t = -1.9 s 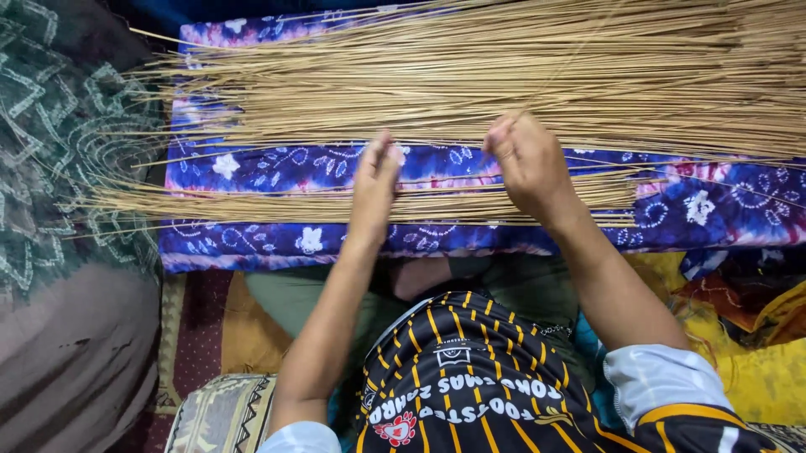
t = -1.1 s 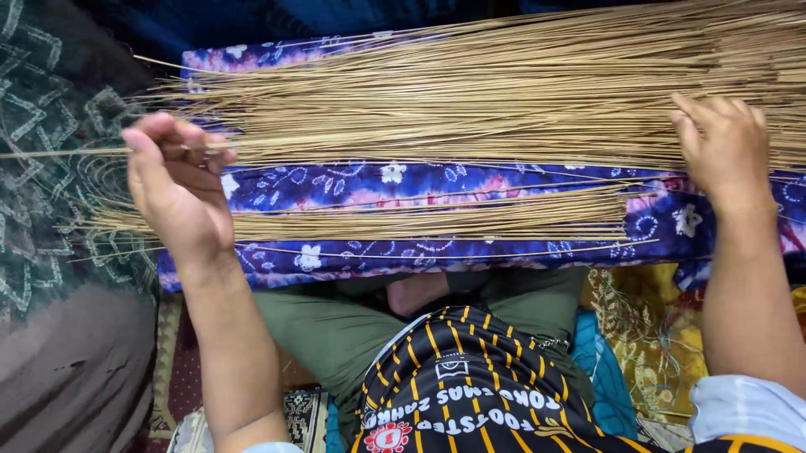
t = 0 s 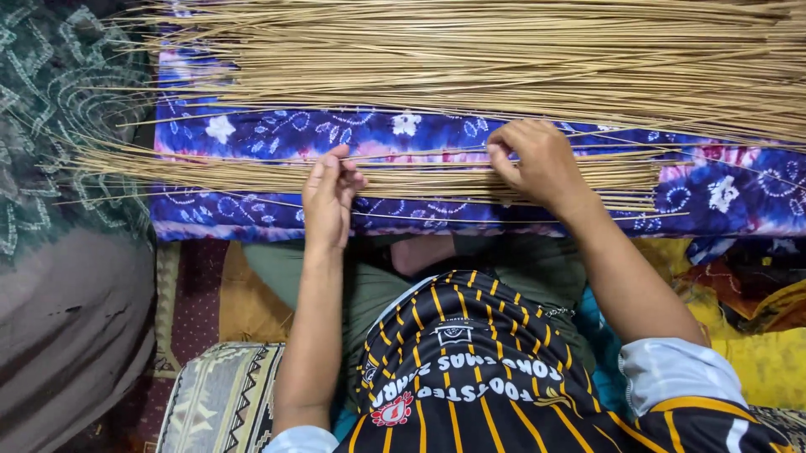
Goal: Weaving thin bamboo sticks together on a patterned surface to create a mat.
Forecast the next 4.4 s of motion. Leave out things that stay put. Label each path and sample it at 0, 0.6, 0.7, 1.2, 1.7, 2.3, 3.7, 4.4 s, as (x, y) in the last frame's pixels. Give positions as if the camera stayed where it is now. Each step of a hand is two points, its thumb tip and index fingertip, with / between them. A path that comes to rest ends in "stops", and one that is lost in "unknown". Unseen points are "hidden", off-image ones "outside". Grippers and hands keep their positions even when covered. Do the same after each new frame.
thin bamboo stick: (435, 154) (432, 150) (431, 150) (431, 147) (434, 145) (436, 137) (441, 137) (452, 138)
left hand: (332, 161)/(344, 149) (369, 175)/(381, 163) (365, 175)/(379, 162) (359, 173)/(371, 160) (377, 164)/(391, 147) (388, 152)/(399, 137) (421, 144)/(432, 132) (418, 143)/(425, 129)
right hand: (490, 149)/(489, 146) (455, 150)/(459, 149) (455, 150)/(459, 152) (461, 141)/(454, 140) (455, 146)/(443, 143) (454, 139)/(440, 136) (450, 142)/(441, 137) (461, 141)/(455, 134)

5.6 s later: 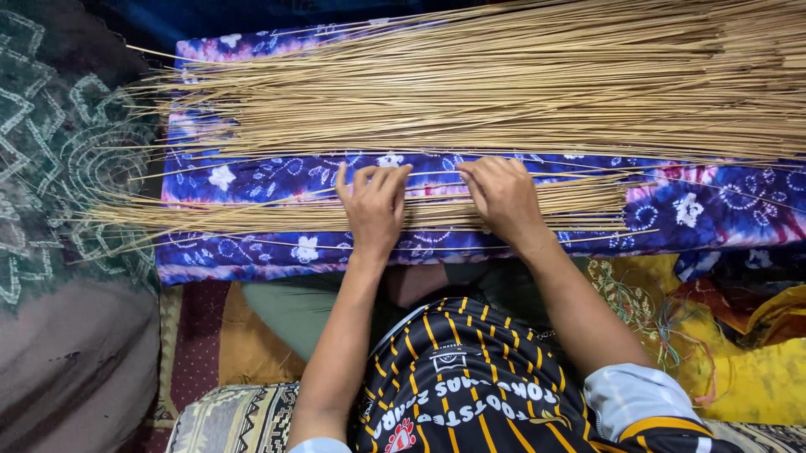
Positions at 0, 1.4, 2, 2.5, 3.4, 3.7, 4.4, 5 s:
thin bamboo stick: (447, 171) (458, 165) (451, 159) (449, 151) (454, 143) (456, 151) (457, 136) (442, 147)
left hand: (403, 182)/(411, 168) (368, 188)/(379, 164) (339, 185)/(328, 162) (252, 188)/(262, 163) (240, 197)/(251, 168) (245, 198)/(258, 172) (239, 196)/(248, 165) (260, 197)/(277, 163)
right hand: (465, 174)/(461, 170) (527, 172)/(507, 156) (603, 153)/(583, 144) (674, 151)/(651, 140) (692, 159)/(677, 147) (688, 158)/(668, 147) (673, 160)/(658, 148) (637, 148)/(625, 129)

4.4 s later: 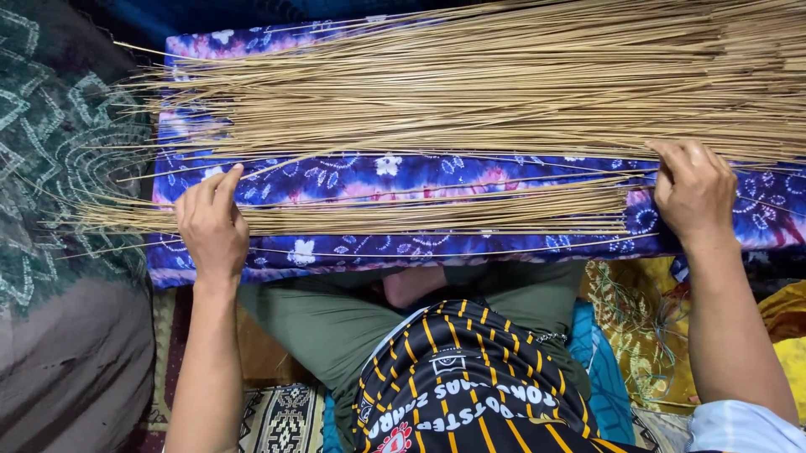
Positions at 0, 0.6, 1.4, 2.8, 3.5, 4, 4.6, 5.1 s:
thin bamboo stick: (453, 135) (438, 147) (424, 157) (418, 169) (420, 175) (422, 173) stops
left hand: (231, 198)/(239, 167) (252, 199)/(270, 165) (344, 188)/(354, 168) (348, 192)/(354, 183) (388, 183)/(389, 174) (386, 182)/(387, 172) (369, 179)/(370, 170) (374, 175)/(372, 169)
right hand: (669, 158)/(654, 146) (634, 145)/(622, 127) (465, 156)/(445, 150) (432, 166)/(426, 168) (418, 175)/(412, 175) (419, 173)/(416, 171) (442, 168)/(440, 165) (450, 168)/(449, 165)

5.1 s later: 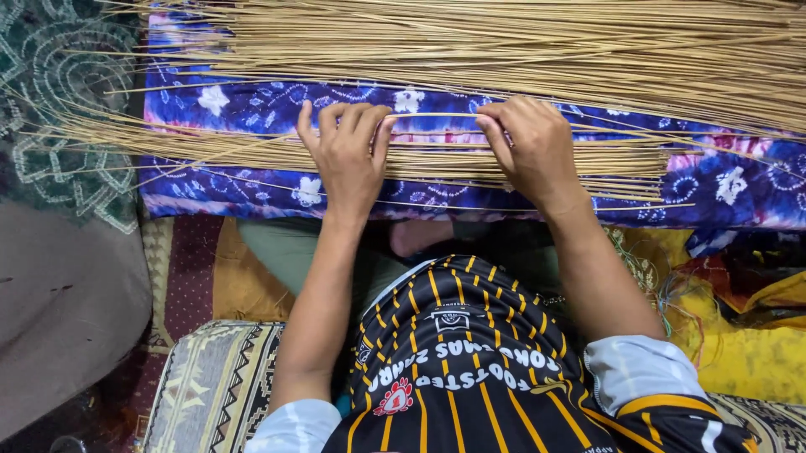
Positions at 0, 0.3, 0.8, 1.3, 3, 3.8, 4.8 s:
thin bamboo stick: (453, 115) (455, 121) (457, 111) (461, 112) (479, 125) (463, 106) (452, 80)
left hand: (394, 118)/(392, 110) (417, 123)/(416, 111) (394, 116)/(390, 105) (367, 119)/(365, 109) (264, 146)/(271, 126) (187, 137)/(197, 104) (167, 130)/(178, 98)
right hand: (482, 117)/(480, 113) (468, 124)/(466, 118) (500, 116)/(498, 106) (539, 118)/(538, 100) (776, 136)/(768, 134) (772, 139)/(773, 110) (769, 120)/(752, 109)

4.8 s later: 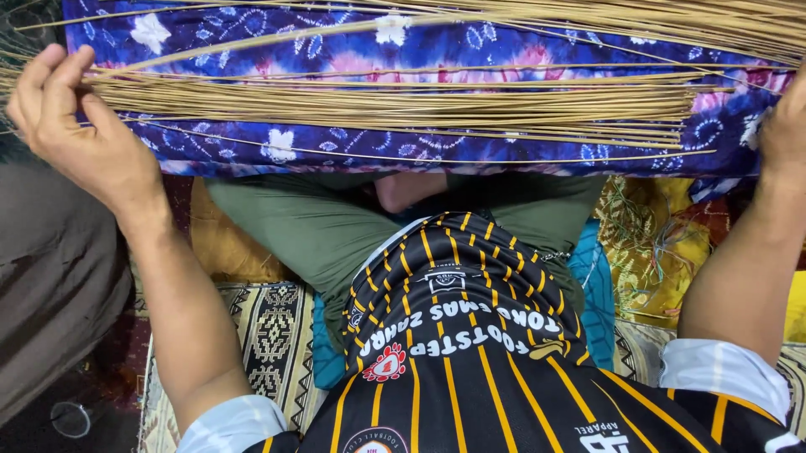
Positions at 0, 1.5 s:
thin bamboo stick: (441, 18) outside
left hand: (87, 94)/(93, 49) (106, 90)/(110, 33)
right hand: (805, 60)/(786, 46) (779, 54)/(772, 41)

